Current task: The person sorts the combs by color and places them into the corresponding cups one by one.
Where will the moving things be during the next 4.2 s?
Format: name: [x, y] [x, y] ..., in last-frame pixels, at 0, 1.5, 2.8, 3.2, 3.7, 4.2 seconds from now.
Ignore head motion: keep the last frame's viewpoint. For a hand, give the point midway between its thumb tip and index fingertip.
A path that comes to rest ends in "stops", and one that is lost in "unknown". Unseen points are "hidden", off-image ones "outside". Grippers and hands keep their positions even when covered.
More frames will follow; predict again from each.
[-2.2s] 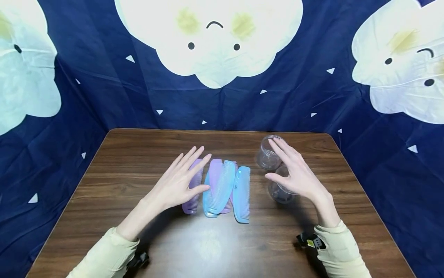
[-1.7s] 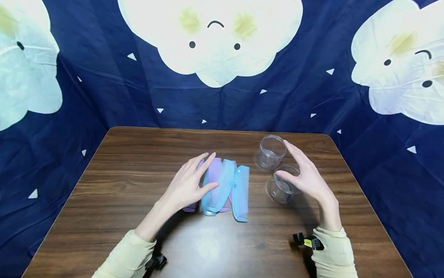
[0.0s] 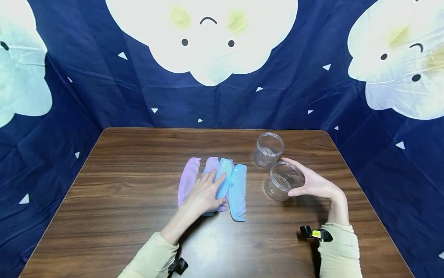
blue comb: [223, 184] [224, 177] [232, 152] [245, 147] [263, 141] [272, 154]
clear plastic cup: [282, 181] [271, 180] stops
left hand: [220, 187] [217, 178] [225, 157] [238, 151] [256, 146] [268, 155]
right hand: [281, 177] [266, 175] stops

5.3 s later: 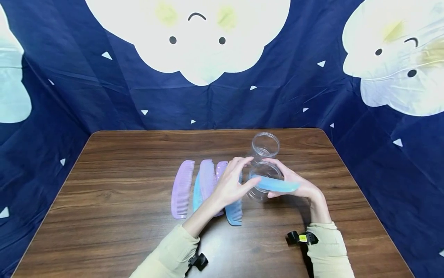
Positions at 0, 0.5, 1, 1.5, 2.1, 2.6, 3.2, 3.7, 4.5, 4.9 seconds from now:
blue comb: [234, 205] [234, 205] [236, 194] [236, 188] [236, 182] [234, 179] [233, 173] [235, 162] [256, 154] [271, 150]
purple comb: [221, 178] [221, 178] [221, 178] [221, 178] [221, 178] [226, 190] stops
left hand: [251, 169] [241, 178] [237, 185] [238, 188] [235, 188] [231, 185] [225, 177] [226, 162] [251, 153] [265, 151]

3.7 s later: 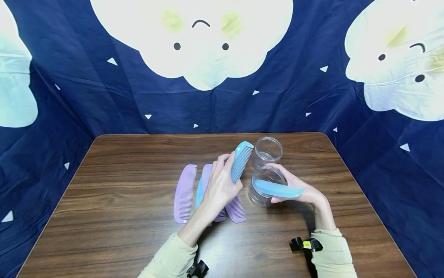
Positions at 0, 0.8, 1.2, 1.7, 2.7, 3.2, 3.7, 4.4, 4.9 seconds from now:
blue comb: [239, 166] [259, 158] [275, 155] [283, 169] [279, 187] stops
left hand: [229, 166] [254, 158] [268, 155] [276, 169] [241, 170] [218, 176] [200, 178] [198, 187] [202, 187]

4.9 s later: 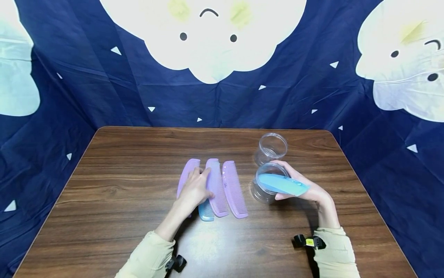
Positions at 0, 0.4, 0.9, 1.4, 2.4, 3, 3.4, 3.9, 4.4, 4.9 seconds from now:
blue comb: [205, 195] [205, 194] [208, 196] [209, 196] [206, 196] [203, 188] [208, 181] [221, 171] [237, 157] [262, 153]
left hand: [206, 183] [206, 183] [206, 180] [205, 179] [201, 175] [192, 171] [197, 163] [210, 154] [223, 146] [248, 147]

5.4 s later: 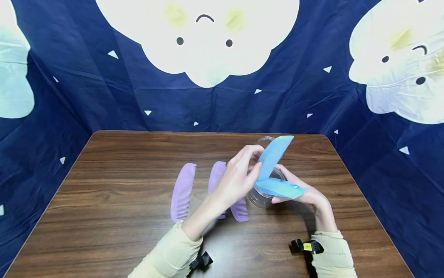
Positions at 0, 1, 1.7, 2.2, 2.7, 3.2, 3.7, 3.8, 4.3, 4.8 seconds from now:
blue comb: [272, 158] [279, 188] [294, 178] stops
clear plastic cup: [266, 188] [267, 187] [265, 187] [264, 188] [264, 188] [273, 189] [281, 187] [283, 186] [288, 182] [292, 176]
left hand: [257, 158] [260, 172] [219, 169] [195, 169] [182, 170] [179, 175] [179, 181] [180, 182] stops
right hand: [265, 182] [264, 183] [264, 184] [265, 183] [266, 184] [274, 183] [283, 181] [284, 181] [289, 176] [293, 169]

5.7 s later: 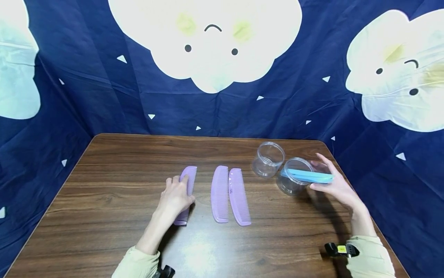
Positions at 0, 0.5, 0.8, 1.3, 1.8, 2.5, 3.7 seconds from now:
purple comb: [185, 195] [184, 194] [184, 195] [183, 194] [183, 191] [186, 183] [190, 176]
left hand: [182, 188] [181, 187] [180, 188] [179, 186] [177, 183] [179, 175] [182, 168]
right hand: [310, 171] [327, 161] [322, 156] [291, 149] [273, 149] [262, 152] [257, 157]

